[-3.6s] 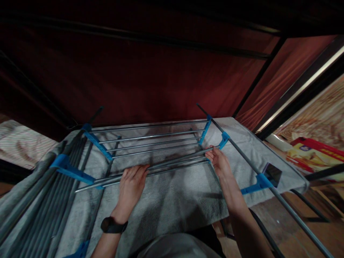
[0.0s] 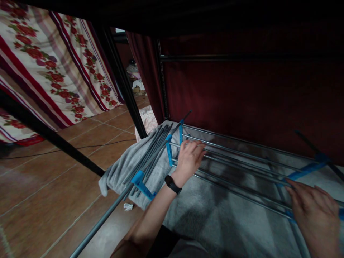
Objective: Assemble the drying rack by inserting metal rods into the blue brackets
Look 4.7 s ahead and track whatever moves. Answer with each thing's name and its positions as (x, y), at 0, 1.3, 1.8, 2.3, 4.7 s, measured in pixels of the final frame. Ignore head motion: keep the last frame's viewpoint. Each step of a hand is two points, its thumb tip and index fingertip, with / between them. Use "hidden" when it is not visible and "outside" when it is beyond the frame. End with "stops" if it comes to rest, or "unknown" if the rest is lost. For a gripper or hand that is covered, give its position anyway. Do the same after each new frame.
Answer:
silver metal rod: (221, 157) (216, 159) (215, 159) (215, 159) (234, 161)
left hand: (204, 151)/(205, 145) (170, 145)/(170, 142) (171, 144)/(171, 142) (171, 145)/(172, 143) (173, 141)/(173, 137)

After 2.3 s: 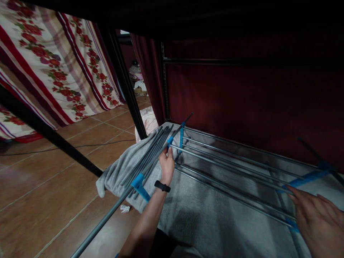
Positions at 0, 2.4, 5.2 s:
silver metal rod: (216, 164) (230, 165) (230, 167)
right hand: (290, 203)/(289, 185) outside unknown

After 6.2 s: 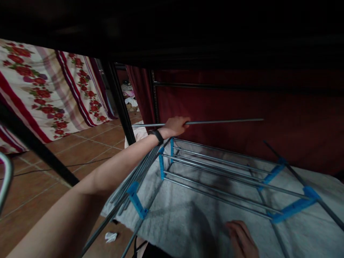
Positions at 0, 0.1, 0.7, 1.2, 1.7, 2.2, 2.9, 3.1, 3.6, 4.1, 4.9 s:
silver metal rod: (191, 123) (206, 126) (217, 195) (207, 190) (210, 189) (211, 187) (210, 181) (210, 180) (211, 182) (207, 180) (202, 178)
left hand: (188, 126)/(189, 126) (204, 128)/(205, 128) (214, 196)/(212, 194) (204, 192)/(203, 189) (203, 189)/(204, 187) (204, 187)/(205, 185) (206, 181)/(206, 180) (206, 182)/(207, 180) (179, 178)/(180, 176) (165, 165)/(162, 160) unknown

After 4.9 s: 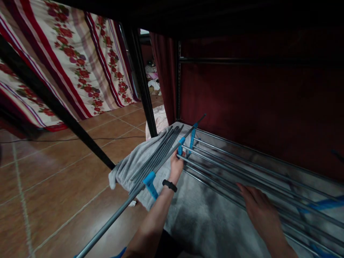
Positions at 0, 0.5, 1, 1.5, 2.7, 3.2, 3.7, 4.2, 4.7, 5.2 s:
silver metal rod: (226, 180) (227, 183) (228, 180) (228, 181) (237, 180) (248, 186) (244, 184) (242, 186) stops
right hand: (247, 197)/(238, 186) (257, 211)/(245, 193) (254, 204)/(243, 190) (251, 201)/(241, 187) (242, 193)/(236, 181) unknown

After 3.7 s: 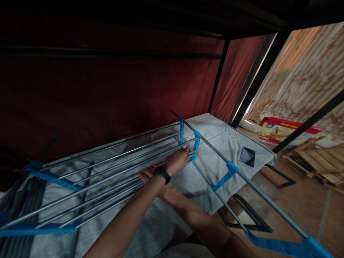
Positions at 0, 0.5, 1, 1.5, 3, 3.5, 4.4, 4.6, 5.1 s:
silver metal rod: (140, 174) (142, 176) (143, 174) (142, 174) (140, 176) (133, 180) stops
left hand: (188, 158)/(189, 150) (196, 153)/(195, 150) (197, 151)/(194, 149) (195, 151)/(193, 148) (189, 153)/(189, 148) (172, 163)/(174, 155) (161, 158)/(160, 159) stops
right hand: (139, 184)/(134, 179) (144, 193)/(139, 180) (198, 159)/(201, 150) (195, 152)/(193, 145) (194, 151)/(193, 146) (193, 151)/(195, 149) (193, 150)/(194, 147) stops

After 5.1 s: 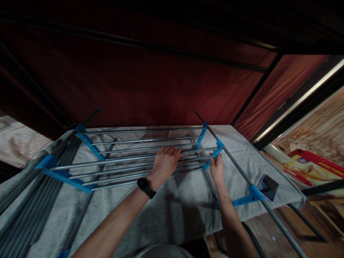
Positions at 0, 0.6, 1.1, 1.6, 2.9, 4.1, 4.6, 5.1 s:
silver metal rod: (149, 156) (149, 156) (149, 156) (149, 156) (149, 156) (151, 157) (154, 157) (158, 157)
left hand: (180, 155)/(179, 155) (181, 154)/(179, 155) (181, 154)/(180, 154) (181, 156)/(180, 155) (176, 157)/(177, 155) (140, 161)/(143, 152) (98, 181)/(85, 173) (66, 170)/(68, 171)

